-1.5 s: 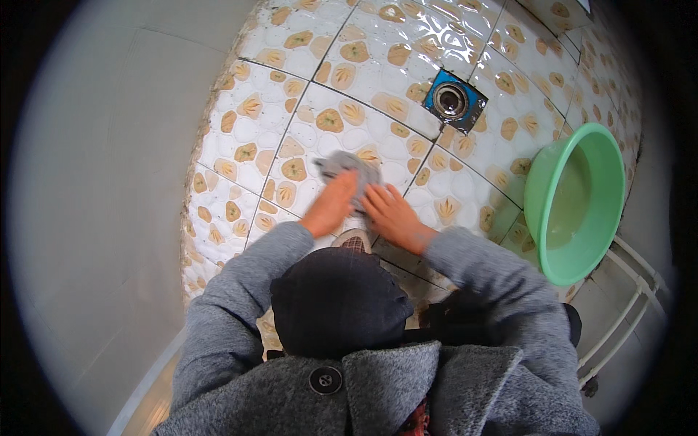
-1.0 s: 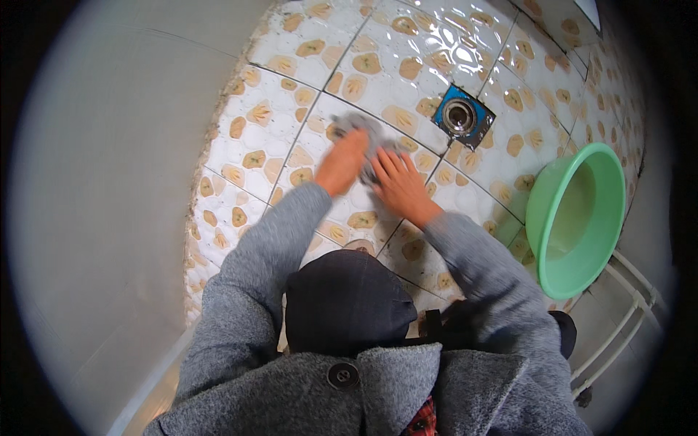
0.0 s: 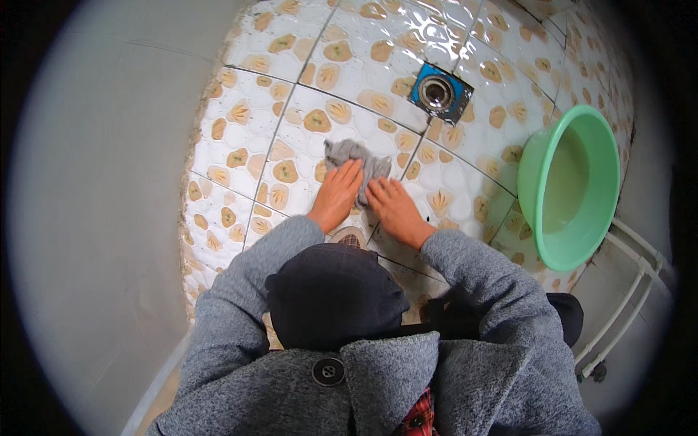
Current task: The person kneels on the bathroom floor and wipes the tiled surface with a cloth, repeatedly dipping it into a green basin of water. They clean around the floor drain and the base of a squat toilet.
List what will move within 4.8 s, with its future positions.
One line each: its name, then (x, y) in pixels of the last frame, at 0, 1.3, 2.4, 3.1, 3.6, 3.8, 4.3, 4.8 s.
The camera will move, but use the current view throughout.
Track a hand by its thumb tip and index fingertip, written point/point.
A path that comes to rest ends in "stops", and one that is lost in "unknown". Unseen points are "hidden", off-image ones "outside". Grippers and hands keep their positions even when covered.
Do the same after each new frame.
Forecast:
gray cleaning cloth: (358, 165) (338, 138) (343, 119) (403, 54) (368, 43) (373, 50) (421, 31) (470, 55)
left hand: (351, 186)/(360, 166) (330, 161)/(331, 136) (336, 151)/(338, 123) (400, 69)/(391, 58) (365, 67)/(363, 42) (372, 69)/(372, 46) (414, 58)/(417, 34) (452, 81)/(460, 58)
right hand: (379, 208)/(369, 189) (360, 173)/(349, 152) (373, 155)/(367, 133) (442, 85)/(435, 61) (376, 69)/(377, 44) (393, 71)/(400, 46) (427, 48)/(432, 29) (479, 69)/(501, 65)

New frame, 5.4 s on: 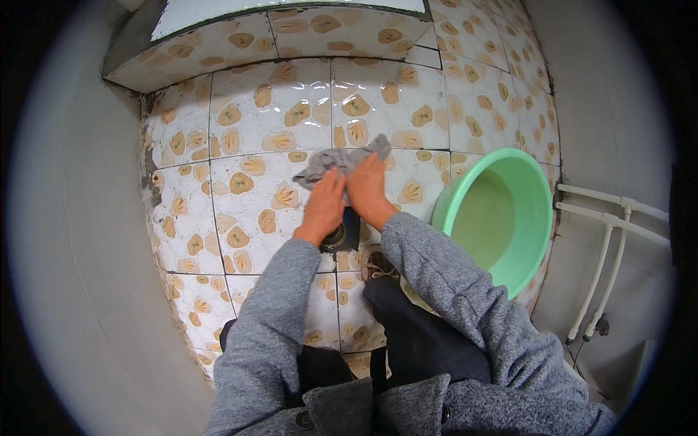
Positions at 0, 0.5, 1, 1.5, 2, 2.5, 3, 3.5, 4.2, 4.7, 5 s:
gray cleaning cloth: (344, 161) (314, 154) (321, 140) (346, 141) (272, 167) (249, 150) (259, 186) (256, 190) (323, 103) (232, 52) (384, 33)
left hand: (342, 201)/(342, 174) (312, 188)/(309, 164) (313, 183)/(301, 157) (341, 185)/(334, 157) (281, 202)/(261, 178) (265, 189)/(238, 170) (279, 219)/(249, 204) (271, 228)/(252, 211) (286, 121)/(284, 122) (209, 58)/(209, 55) (348, 22)/(349, 20)
right hand: (357, 176)/(366, 164) (322, 176)/(329, 157) (336, 143)/(342, 119) (356, 132)/(380, 117) (287, 168)/(281, 138) (262, 142)/(250, 117) (280, 189)/(262, 156) (276, 179)/(258, 161) (358, 82)/(345, 86) (264, 44)/(255, 44) (406, 39)/(403, 32)

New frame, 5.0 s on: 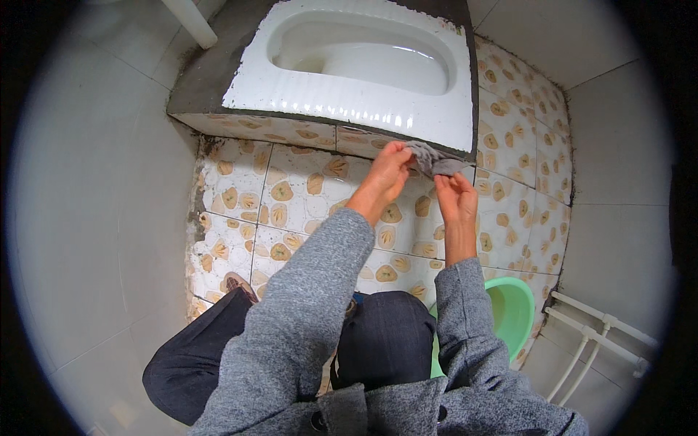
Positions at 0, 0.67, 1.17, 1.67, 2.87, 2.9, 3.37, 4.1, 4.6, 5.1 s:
gray cleaning cloth: (432, 162) (427, 125) (328, 87) (414, 107) (257, 69) (252, 72) (337, 104) (269, 99) (284, 109) (268, 135)
left hand: (404, 147)/(406, 143) (407, 133)/(408, 126) (318, 116)/(320, 93) (400, 122)/(402, 115) (250, 94)/(251, 81) (247, 98)/(248, 84) (324, 135)/(327, 120) (275, 130)/(264, 109) (277, 143)/(273, 119) (258, 145)/(265, 131)
right hand: (448, 170)/(448, 162) (437, 143)/(451, 122) (325, 116)/(332, 95) (410, 130)/(421, 110) (263, 83)/(265, 66) (260, 87)/(262, 71) (348, 129)/(349, 106) (288, 112)/(280, 97) (296, 126)/(291, 113) (278, 140)/(274, 134)

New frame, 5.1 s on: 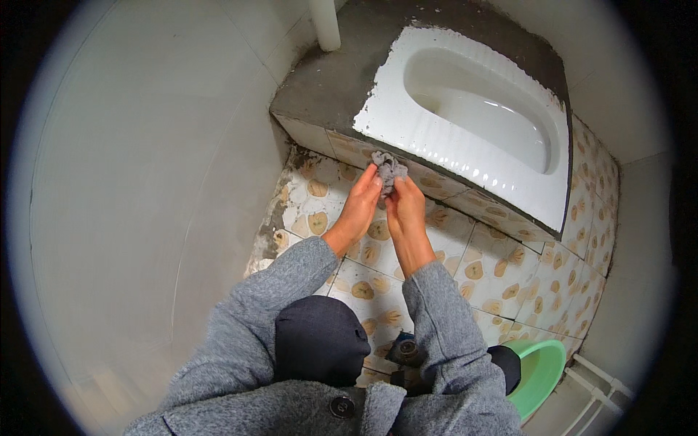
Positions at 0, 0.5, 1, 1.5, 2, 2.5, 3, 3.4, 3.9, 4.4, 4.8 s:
gray cleaning cloth: (388, 171) (416, 182) (410, 194) (390, 183) (439, 202) (382, 178) (348, 159) (382, 169) (403, 238) (511, 305) (478, 283)
left hand: (381, 181)/(385, 165) (407, 175)/(412, 172) (405, 184)/(406, 182) (377, 183)/(371, 180) (433, 199)/(431, 197) (387, 176)/(389, 175) (340, 157)/(342, 154) (373, 160)/(376, 159) (413, 223)/(413, 222) (515, 293)/(522, 288) (466, 291)/(466, 286)
right hand: (397, 179)/(392, 170) (427, 184)/(423, 179) (424, 190)/(421, 186) (393, 183)/(390, 180) (453, 208)/(456, 214) (401, 179)/(401, 179) (403, 203)/(395, 193) (430, 213)/(421, 208) (504, 247)/(493, 241) (520, 380)/(518, 375) (511, 373)/(509, 370)

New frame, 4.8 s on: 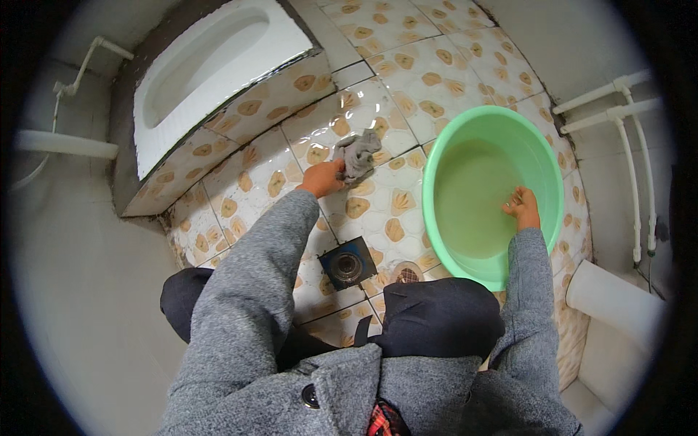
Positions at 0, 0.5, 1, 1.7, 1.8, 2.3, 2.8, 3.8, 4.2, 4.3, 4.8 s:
gray cleaning cloth: (357, 155) (376, 144) (361, 152) (365, 182) (371, 178) (371, 155) (367, 152) (298, 140) (332, 143) (327, 148) (217, 210)
left hand: (352, 172)/(351, 168) (368, 160)/(374, 144) (344, 136)/(350, 134) (371, 186)/(364, 179) (374, 180)/(367, 176) (356, 136)/(362, 134) (350, 134)/(367, 149) (254, 164)/(255, 157) (320, 186)/(316, 160) (323, 185)/(315, 157) (235, 230)/(226, 223)
right hand: (526, 186)/(523, 186) (467, 134)/(446, 131) (513, 171)/(503, 170) (387, 143)/(377, 145) (387, 143)/(377, 145) (382, 140)/(376, 143) (364, 138)/(367, 149) (354, 113)/(341, 103) (348, 161)/(348, 140) (338, 167)/(340, 142) (238, 220)/(226, 212)

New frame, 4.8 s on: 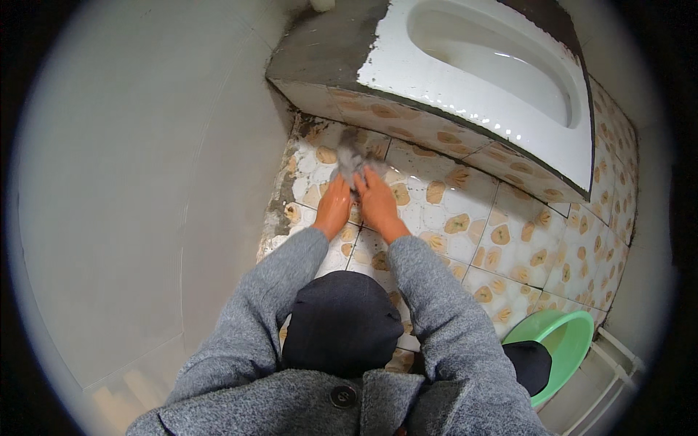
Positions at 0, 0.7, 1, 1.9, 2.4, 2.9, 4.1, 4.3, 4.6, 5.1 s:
gray cleaning cloth: (352, 163) (474, 173) (438, 143) (357, 118) (413, 123) (437, 134) (349, 141) (355, 154) (384, 205) (333, 178)
left hand: (353, 198)/(351, 185) (455, 162)/(447, 154) (428, 140)/(435, 142) (369, 118)/(380, 120) (413, 125)/(421, 129) (433, 132)/(438, 139) (340, 147)/(329, 128) (353, 174)/(350, 153) (386, 235)/(392, 217) (313, 188)/(311, 175)
right hand: (365, 194)/(361, 175) (490, 179)/(480, 173) (445, 142)/(435, 144) (373, 117)/(367, 122) (415, 130)/(410, 125) (435, 137)/(424, 135) (347, 177)/(353, 163) (367, 181)/(370, 171) (401, 212)/(402, 212) (368, 186)/(366, 177)

